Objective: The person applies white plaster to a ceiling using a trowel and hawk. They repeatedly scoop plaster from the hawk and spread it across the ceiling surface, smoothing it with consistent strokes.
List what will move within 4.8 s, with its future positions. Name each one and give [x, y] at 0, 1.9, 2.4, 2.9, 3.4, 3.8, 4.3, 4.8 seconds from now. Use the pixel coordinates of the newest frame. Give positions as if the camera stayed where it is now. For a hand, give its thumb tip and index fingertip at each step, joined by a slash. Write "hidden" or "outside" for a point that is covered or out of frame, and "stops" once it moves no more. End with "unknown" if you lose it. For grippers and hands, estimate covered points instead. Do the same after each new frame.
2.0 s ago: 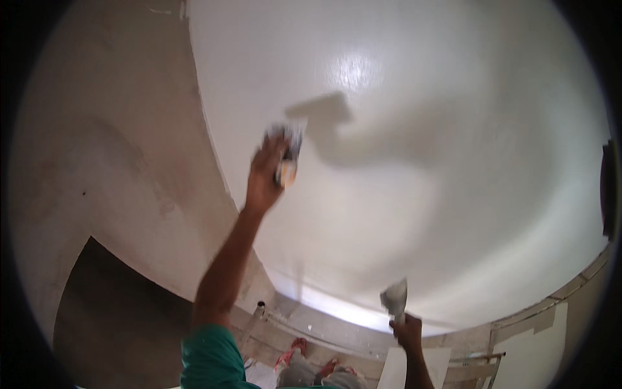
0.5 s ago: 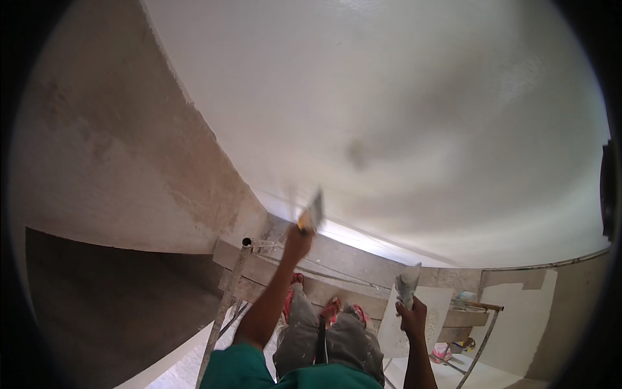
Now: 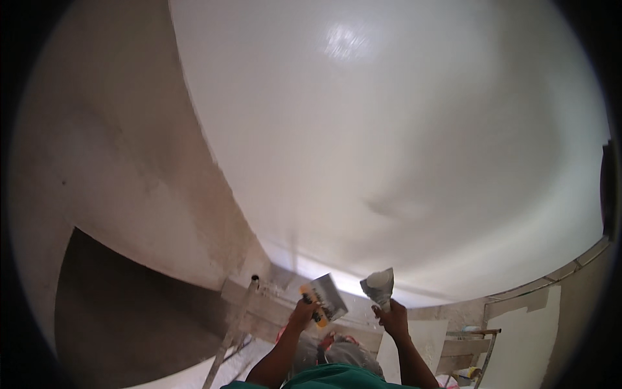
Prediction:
steel finishing trowel with orange and black grip: [325, 300] hidden outside [435, 3] outside [420, 55] [375, 147] [351, 190]
metal putty knife: [379, 288] [427, 347] [418, 346] [426, 350] [423, 366] [414, 360] [421, 353] [406, 346]
right hand: [374, 308]/[380, 309] [419, 360]/[423, 358] [407, 361]/[408, 362] [417, 360]/[419, 363] [413, 378]/[415, 382] [405, 372]/[407, 376] [413, 363]/[414, 367] [400, 354]/[402, 357]

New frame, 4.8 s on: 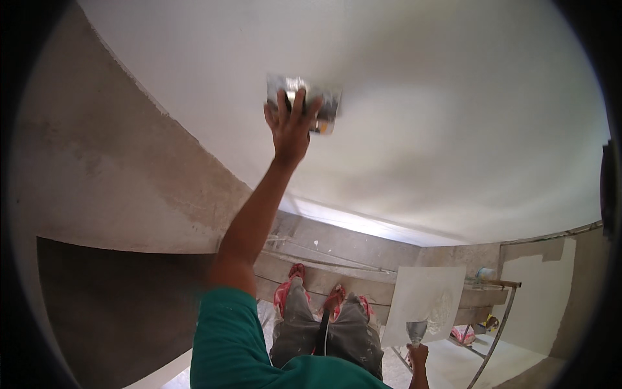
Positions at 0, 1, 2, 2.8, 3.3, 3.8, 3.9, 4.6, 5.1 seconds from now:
steel finishing trowel with orange and black grip: [304, 102] hidden [309, 139] [324, 316] outside hidden hidden hidden hidden
metal putty knife: [416, 332] [416, 361] [415, 328] [398, 271] [413, 301] [420, 317] [410, 325] [409, 365] [431, 362]
right hand: [407, 343]/[409, 347] [402, 376]/[404, 379] [407, 343]/[408, 348] [414, 322]/[423, 304] [366, 382]/[362, 372] [419, 342]/[432, 326] [404, 353]/[418, 341] [387, 378]/[400, 373] [416, 377]/[419, 378]

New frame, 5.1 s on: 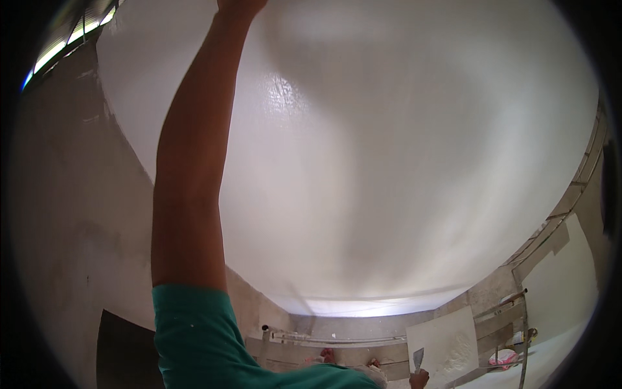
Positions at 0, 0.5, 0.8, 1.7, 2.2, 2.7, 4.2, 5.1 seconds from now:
steel finishing trowel with orange and black grip: [280, 62] [305, 128] [302, 133] [315, 148] [328, 208] hidden hidden [327, 227]
metal putty knife: [418, 359] [438, 357] [444, 362] [439, 359] [447, 366] [441, 363] hidden [416, 352]
left hand: outside [302, 141]/[315, 119] [292, 145]/[310, 116] [310, 158]/[323, 134] [324, 215]/[336, 198] [299, 0]/outside unknown
right hand: [410, 372]/[415, 373] [431, 370]/[437, 368] [436, 375]/[440, 375] [434, 369]/[437, 370] [438, 378]/[445, 381] [432, 372]/[437, 374] [408, 370]/[408, 369] [413, 361]/[414, 364]

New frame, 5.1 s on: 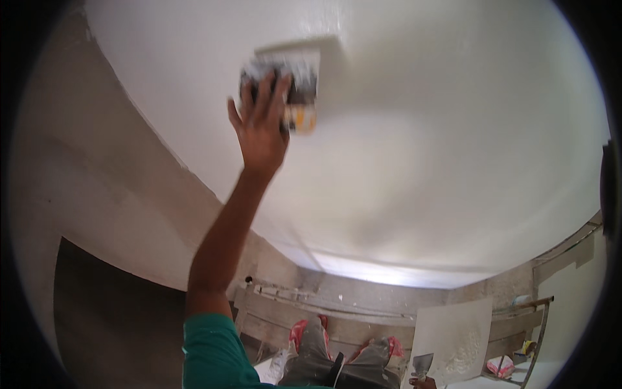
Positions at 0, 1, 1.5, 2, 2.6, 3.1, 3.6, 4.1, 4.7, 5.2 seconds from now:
steel finishing trowel with orange and black grip: [283, 90] [315, 153] [216, 85] [249, 146] [271, 182] [212, 201] [118, 80] hidden hidden [131, 19]
metal putty knife: [422, 366] [418, 343] [412, 342] [408, 329] [391, 297] [389, 325] [356, 367] [365, 376] outside [392, 367]
left hand: [278, 116]/[289, 77] [314, 166]/[325, 145] [212, 110]/[213, 79] [158, 6]/outside [270, 190]/[272, 177] [209, 222]/[206, 208] [179, 340]/[180, 330] unknown
right hand: [413, 378]/[412, 382] [408, 358]/[410, 353] [405, 354]/[405, 357] [400, 346]/[400, 348] [385, 312]/[386, 309] [377, 343]/[380, 341] [346, 377]/[350, 376] [339, 384]/[342, 383] outside outside/[371, 386]

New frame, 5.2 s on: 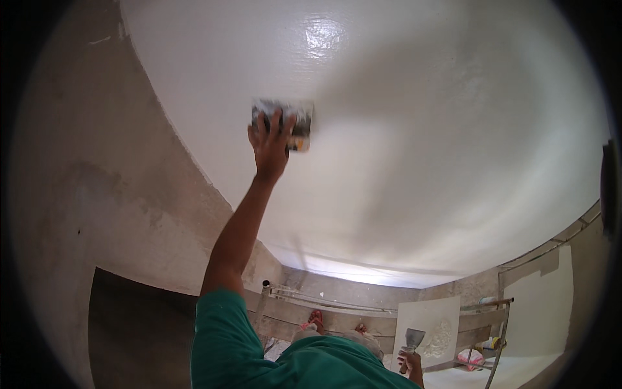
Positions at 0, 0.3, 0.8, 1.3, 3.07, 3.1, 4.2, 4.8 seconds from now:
steel finishing trowel with orange and black grip: [284, 124] [293, 72] [321, 111] [343, 143] [294, 385] [294, 385] [279, 370] [236, 328]
metal putty knife: [413, 339] [413, 359] [414, 352] [432, 343] [439, 341] [439, 340] [430, 331] [347, 348]
left hand: [281, 143]/[294, 117] [285, 97]/[300, 60] outside [334, 157]/[353, 137] outside outside [283, 374]/[283, 375] [238, 339]/[237, 338]
right hand: [400, 354]/[403, 353] [401, 361]/[403, 360] [402, 364]/[403, 362] [420, 357]/[421, 354] [434, 355]/[435, 355] [435, 354]/[435, 354] [423, 345]/[425, 345] [341, 359]/[350, 360]

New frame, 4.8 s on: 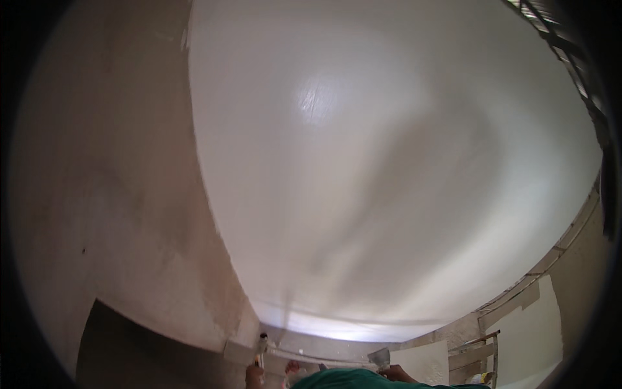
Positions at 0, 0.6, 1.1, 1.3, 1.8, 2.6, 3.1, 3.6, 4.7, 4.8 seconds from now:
steel finishing trowel with orange and black grip: [259, 356] [265, 335] [271, 314] [275, 311] [295, 321] [356, 308] [376, 289] [357, 308] [402, 341] [404, 339]
metal putty knife: [380, 360] [375, 329] [383, 331] [386, 335] [401, 350] [431, 361] [427, 348] [434, 349] [471, 342] [472, 343]
left hand: [263, 367]/[260, 367] [281, 296]/[277, 295] [290, 303]/[285, 301] [289, 311]/[284, 309] [307, 326]/[299, 325] [361, 314]/[350, 315] [380, 294]/[371, 294] [360, 313]/[353, 314] [404, 348]/[397, 349] [406, 346]/[399, 348]
right hand: [378, 370]/[383, 370] [378, 349]/[379, 350] [378, 348]/[378, 348] [382, 351]/[382, 352] [406, 356]/[405, 357] [424, 370]/[423, 373] [426, 360]/[424, 363] [434, 360]/[431, 362] [466, 351]/[464, 351] [467, 352]/[465, 352]

